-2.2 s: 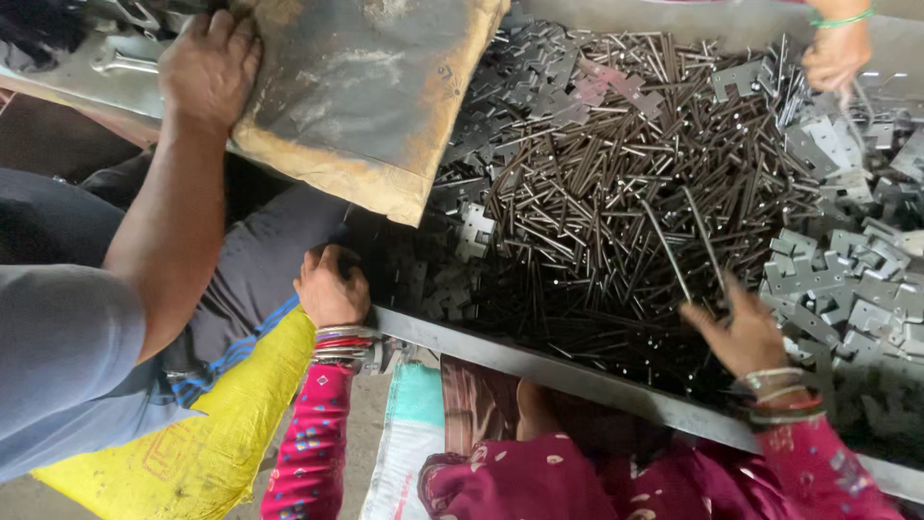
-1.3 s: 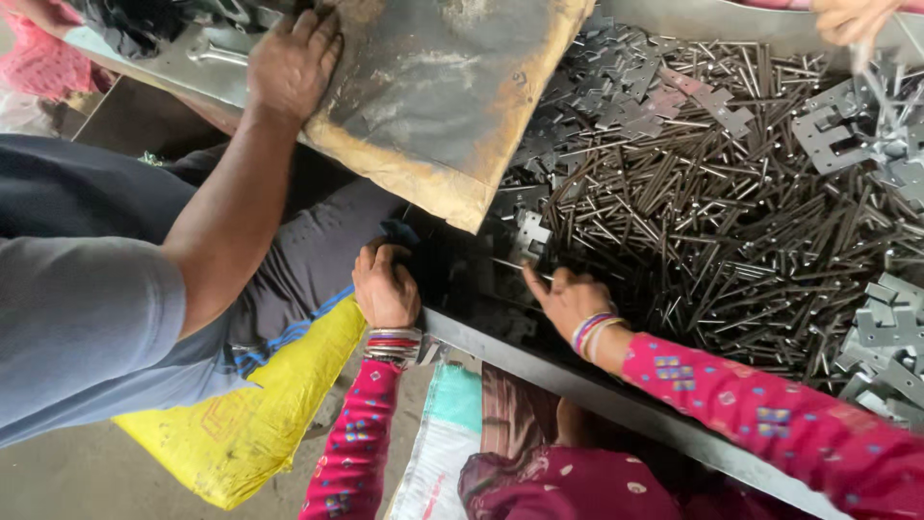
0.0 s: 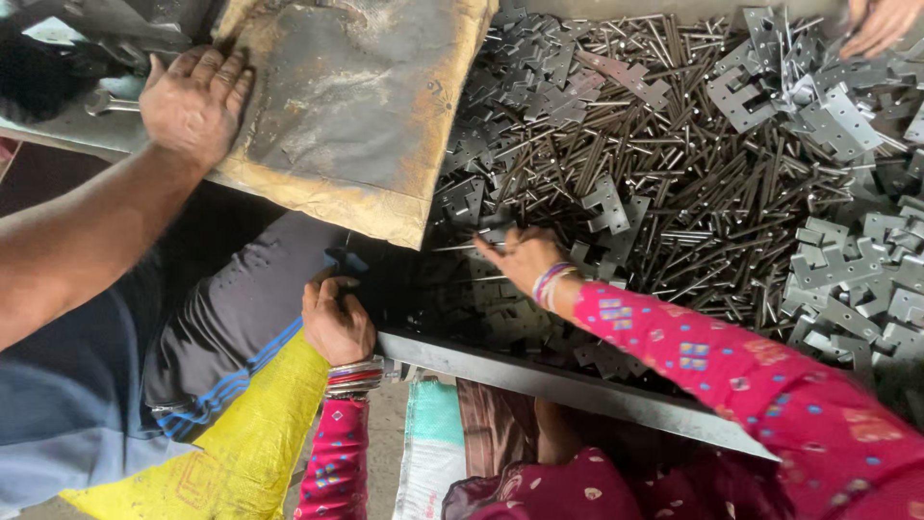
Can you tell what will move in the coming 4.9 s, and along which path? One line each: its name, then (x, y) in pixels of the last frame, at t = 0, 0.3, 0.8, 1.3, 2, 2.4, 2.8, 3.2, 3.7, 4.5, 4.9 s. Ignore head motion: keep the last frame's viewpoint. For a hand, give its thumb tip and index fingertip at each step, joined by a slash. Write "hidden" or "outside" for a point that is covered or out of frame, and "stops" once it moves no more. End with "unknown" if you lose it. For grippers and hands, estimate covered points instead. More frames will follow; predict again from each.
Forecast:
U-shaped metal wire rake: (465, 241) (547, 260) (668, 226) (679, 278) (712, 317) (719, 327) (772, 296) (728, 334) (772, 320) (836, 300) (768, 282)
dark blue cloth rag: (346, 263) (346, 263) (358, 264) (370, 332) (415, 322) (380, 287) (412, 344) stops
left hand: (344, 298)/(351, 282) (344, 298)/(351, 285) (373, 299)/(386, 287) (422, 390)/(411, 350) (430, 338)/(378, 299) (428, 293)/(412, 290) (511, 303)/(509, 282) (677, 320)/(672, 318) (865, 337)/outside (683, 269)/(761, 243) (637, 252)/(699, 224)
right hand: (517, 252)/(475, 233) (623, 261)/(578, 235) (746, 283)/(728, 220) (720, 335)/(732, 296) (750, 365)/(772, 330) (741, 372)/(770, 342) (715, 364)/(705, 343) (733, 380)/(727, 393) (917, 445)/(913, 460) (910, 439)/outside (799, 413)/(817, 387)

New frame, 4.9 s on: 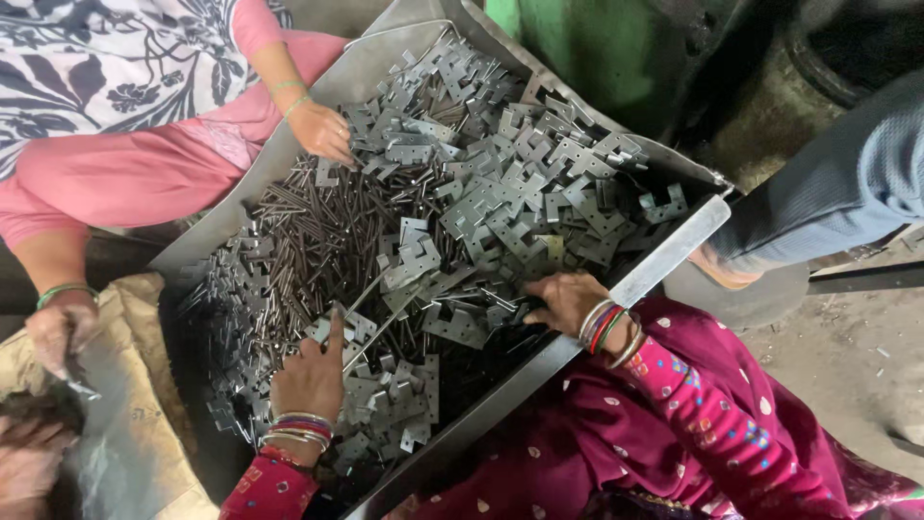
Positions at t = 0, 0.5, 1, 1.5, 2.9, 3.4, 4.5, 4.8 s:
U-shaped metal wire rake: (378, 311) (302, 289) (324, 305) (366, 286) (447, 314) stops
steel hinge leaf: hidden hidden hidden hidden (326, 377) (267, 399) outside outside
steel hinge leaf: hidden (453, 286) (470, 313) (473, 321) (431, 332) (470, 254) hidden hidden
left hand: (327, 362)/(334, 307) (288, 369)/(264, 305) (319, 365)/(292, 315) (374, 328)/(346, 301) (342, 347)/(338, 345) (306, 349)/(316, 338) (157, 412)/(96, 425) (417, 379)/(417, 373)
right hand: (528, 322)/(526, 289) (458, 307)/(460, 275) (485, 340)/(471, 293) (492, 326)/(497, 312) (446, 335)/(439, 325) (442, 271)/(446, 265) (492, 310)/(488, 286) (468, 288)/(470, 285)

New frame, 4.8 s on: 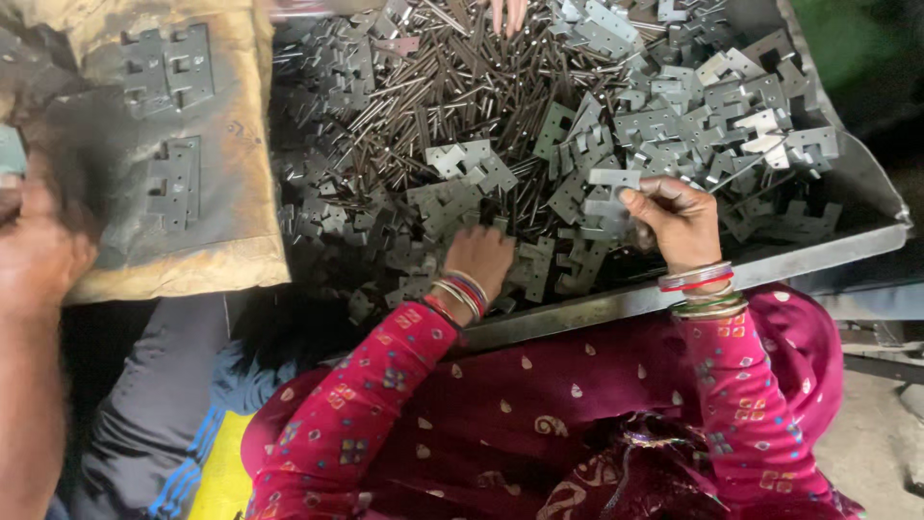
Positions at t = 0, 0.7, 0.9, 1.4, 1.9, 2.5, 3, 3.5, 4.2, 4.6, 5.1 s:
steel hinge leaf: (612, 196) (759, 218) (634, 236) (658, 227) hidden hidden hidden hidden hidden hidden hidden
steel hinge leaf: hidden (483, 212) (489, 210) (483, 195) (322, 205) (125, 218) (125, 218) (125, 218) hidden hidden hidden
steel hinge leaf: hidden hidden hidden hidden hidden hidden (673, 208) (521, 231) (536, 241) hidden hidden
steel hinge leaf: hidden hidden hidden hidden hidden hidden (530, 257) (491, 244) (500, 236) (206, 150) (159, 210)
left hand: (499, 259)/(500, 254) (483, 214)/(490, 203) (484, 218)/(491, 212) (480, 198)/(475, 184) (366, 198)/(358, 195) (352, 177)/(348, 184) (525, 289)/(519, 244) (515, 285)/(512, 265) (538, 254)/(530, 231) (194, 178)/(195, 181) (443, 181)/(416, 201)
right hand: (628, 195)/(629, 193) (757, 209)/(758, 193) (615, 252)/(635, 232) (675, 201)/(657, 202) (540, 251)/(560, 231) (581, 243)/(613, 220) (679, 199)/(663, 193) (541, 233)/(532, 222) (551, 211)/(525, 227) (551, 232)/(560, 212) (599, 187)/(603, 181)

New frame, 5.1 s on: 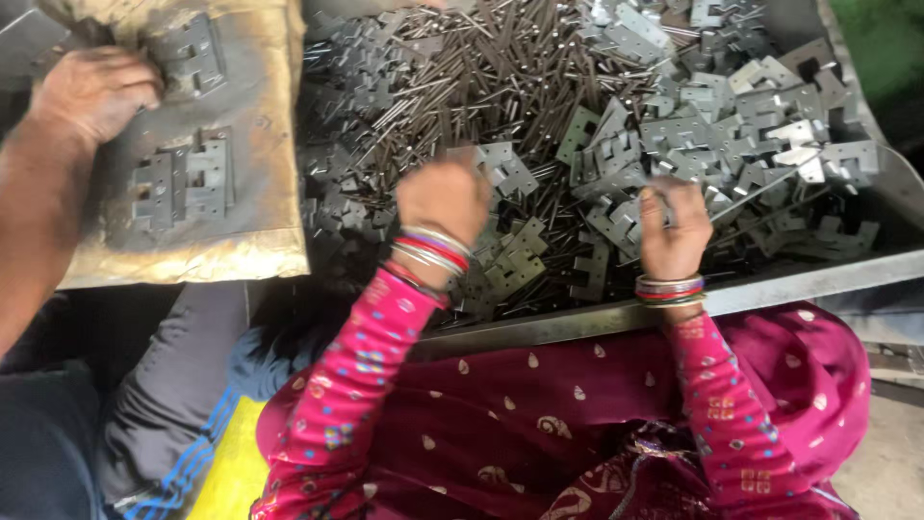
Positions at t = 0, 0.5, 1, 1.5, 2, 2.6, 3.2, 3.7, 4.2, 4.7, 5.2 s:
steel hinge leaf: (664, 199) (650, 260) (638, 229) (581, 254) hidden hidden hidden hidden hidden hidden hidden
steel hinge leaf: hidden (529, 239) (534, 222) (565, 248) (242, 113) (214, 178) (214, 178) (214, 178) (214, 178) hidden hidden
steel hinge leaf: hidden hidden hidden hidden hidden hidden (584, 249) (651, 232) (598, 244) hidden hidden
steel hinge leaf: hidden hidden hidden hidden hidden hidden (526, 235) (525, 161) (566, 224) (212, 101) (207, 185)
left hand: (486, 176)/(456, 193) (517, 275)/(513, 256) (531, 205)/(534, 198) (580, 275)/(564, 239) (212, 161)/(209, 166) (407, 142)/(381, 158) (520, 248)/(511, 221) (504, 150)/(510, 144) (553, 245)/(551, 222) (188, 128)/(182, 120) (370, 110)/(360, 108)
right hand: (644, 196)/(648, 191) (692, 207)/(642, 228) (626, 224)/(641, 224) (596, 234)/(573, 252) (576, 279)/(597, 256) (600, 257)/(609, 255) (579, 267)/(584, 244) (643, 230)/(636, 221) (585, 248)/(580, 236) (641, 248)/(665, 223) (646, 246)/(684, 213)

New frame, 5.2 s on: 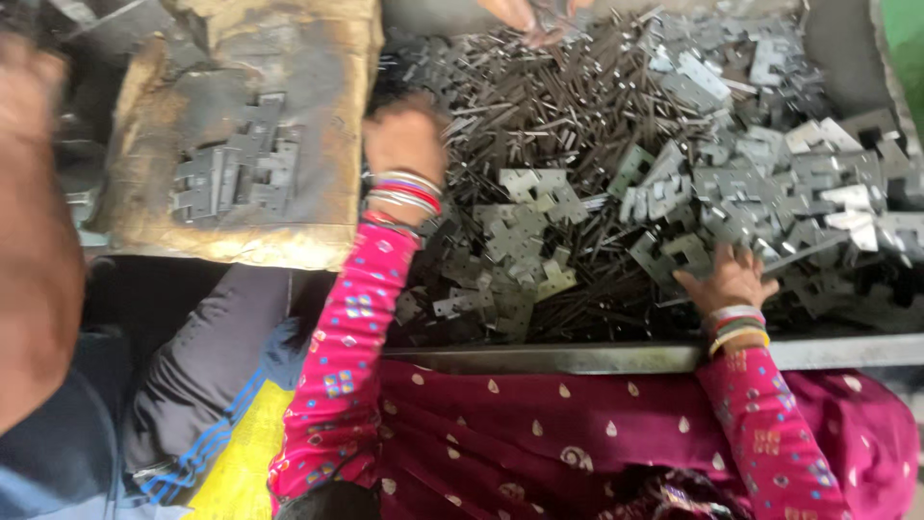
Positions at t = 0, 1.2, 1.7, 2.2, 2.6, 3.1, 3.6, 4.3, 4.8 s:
steel hinge leaf: hidden (697, 273) (617, 269) hidden hidden hidden hidden hidden hidden
steel hinge leaf: hidden (551, 211) (604, 250) (314, 127) (276, 173) stops
steel hinge leaf: hidden hidden hidden hidden (644, 237) (765, 286) (613, 286) (624, 267) hidden
steel hinge leaf: hidden hidden hidden hidden hidden hidden (575, 233) (609, 267) (347, 78)
left hand: (426, 122)/(417, 120) (537, 196)/(544, 195) (586, 278)/(586, 260) (293, 153)/(282, 146) (498, 162)/(476, 176) (557, 270)/(557, 261) (588, 228)/(583, 210) (601, 299)/(605, 269) (346, 124)/(337, 104)
right hand: (679, 278)/(720, 248) (670, 275)/(675, 269) (614, 275)/(603, 264) (633, 277)/(658, 267) (646, 248)/(648, 249) (761, 272)/(741, 254) (612, 299)/(617, 286) (617, 273)/(603, 265) (689, 281)/(699, 276)

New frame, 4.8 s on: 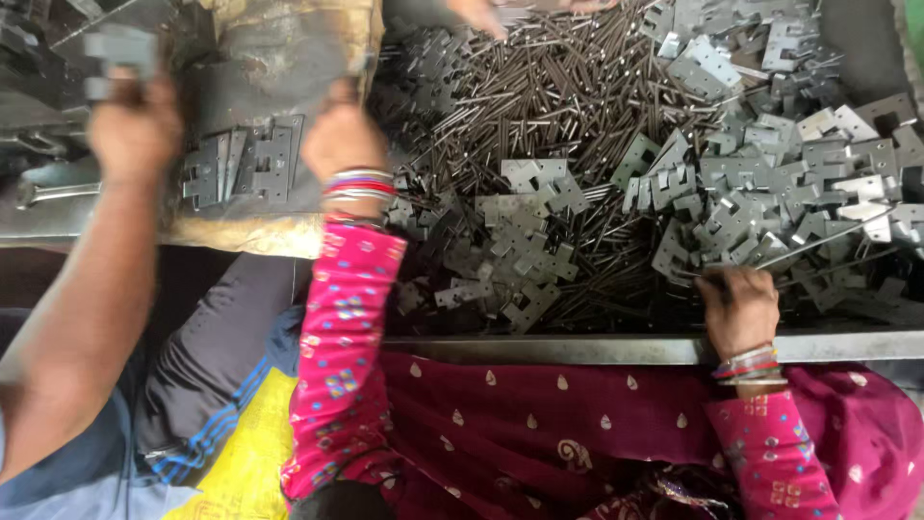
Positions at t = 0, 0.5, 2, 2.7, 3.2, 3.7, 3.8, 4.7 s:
steel hinge leaf: (352, 69) (317, 63) hidden hidden hidden hidden hidden hidden
steel hinge leaf: (707, 274) (718, 292) (667, 293) hidden hidden hidden hidden hidden
steel hinge leaf: hidden hidden (592, 234) (325, 114) hidden hidden hidden hidden
steel hinge leaf: hidden hidden hidden hidden (755, 244) (665, 273) (622, 285) (715, 297)
left hand: (351, 116)/(342, 95) (329, 82)/(280, 63) (597, 248)/(595, 231) (305, 144)/(301, 142) (529, 227)/(525, 217) (553, 262)/(557, 255) (556, 264)/(560, 258) (567, 260)/(569, 254)
right hand: (701, 280)/(712, 275) (701, 287)/(708, 281) (687, 269)/(667, 259) (649, 279)/(677, 248) (733, 238)/(741, 231) (663, 273)/(649, 252) (613, 297)/(614, 279) (710, 268)/(694, 264)

